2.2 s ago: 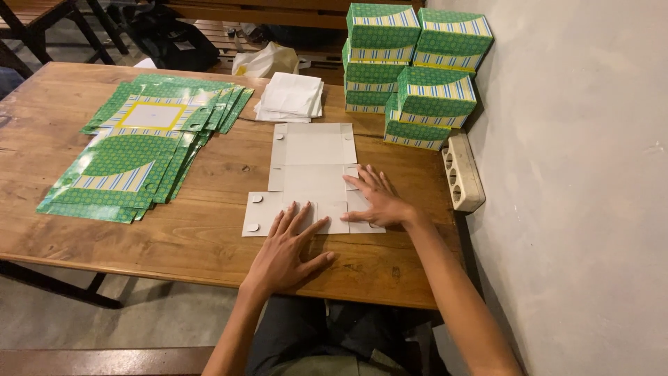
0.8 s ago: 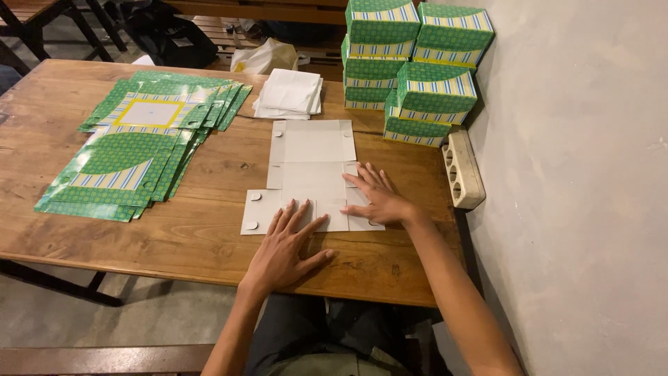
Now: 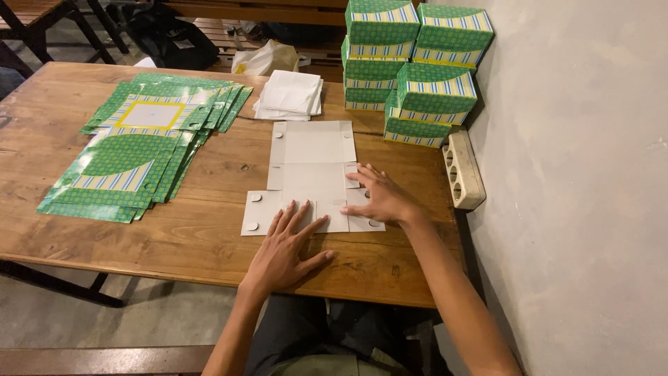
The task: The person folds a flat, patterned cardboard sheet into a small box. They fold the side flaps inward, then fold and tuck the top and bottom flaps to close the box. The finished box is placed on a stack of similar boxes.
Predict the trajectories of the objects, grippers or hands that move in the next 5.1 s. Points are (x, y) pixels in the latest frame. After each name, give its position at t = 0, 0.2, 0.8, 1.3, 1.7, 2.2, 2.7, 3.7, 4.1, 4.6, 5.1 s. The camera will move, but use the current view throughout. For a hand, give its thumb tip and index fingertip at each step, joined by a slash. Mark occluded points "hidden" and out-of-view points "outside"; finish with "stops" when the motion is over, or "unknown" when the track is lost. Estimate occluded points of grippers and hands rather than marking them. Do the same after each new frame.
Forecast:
left hand: (334, 259)/(328, 219) (335, 259)/(328, 218) (333, 259)/(328, 219) (333, 259)/(328, 218) (335, 259)/(311, 198) (300, 232)/(302, 202) (292, 204)/(282, 174) (286, 209)/(266, 174) (285, 210)/(267, 174) (282, 228)/(268, 174) (282, 212)/(266, 173)
right hand: (343, 214)/(347, 178) (342, 229)/(345, 181) (344, 207)/(344, 181) (345, 207)/(346, 181) (323, 230)/(323, 185) (310, 222)/(312, 190) stops

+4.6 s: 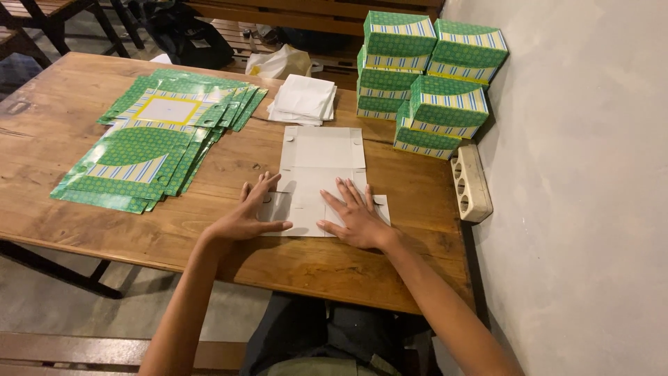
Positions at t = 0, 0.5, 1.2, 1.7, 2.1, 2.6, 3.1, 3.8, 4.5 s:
green and white cardboard box blank: (322, 185) (321, 185) (321, 185) (323, 185) (322, 185) (324, 185) (323, 186) (331, 191) (334, 197)
left hand: (290, 230)/(280, 176) (291, 214)/(278, 175) (295, 212)/(286, 175) (299, 236)/(296, 187) (317, 246)/(306, 191) (316, 222)/(288, 195) (305, 234)/(299, 192) (296, 235)/(295, 215) (293, 245)/(304, 237)
right hand: (318, 224)/(321, 194) (319, 224)/(321, 194) (319, 224)/(321, 194) (321, 237)/(322, 199) (330, 231)/(333, 202) (331, 224)/(343, 216) (356, 231)/(349, 188) (392, 218)/(382, 212) (394, 216)/(382, 217)

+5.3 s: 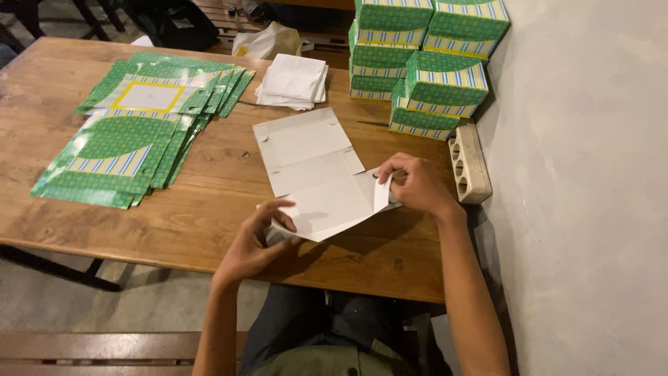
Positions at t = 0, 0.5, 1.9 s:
green and white cardboard box blank: (318, 179) (341, 208) (327, 218)
left hand: (295, 246)/(294, 205) (365, 288)/(372, 273) (318, 268)/(333, 225)
right hand: (391, 185)/(382, 185) (423, 242)/(425, 225) (393, 192)/(400, 165)

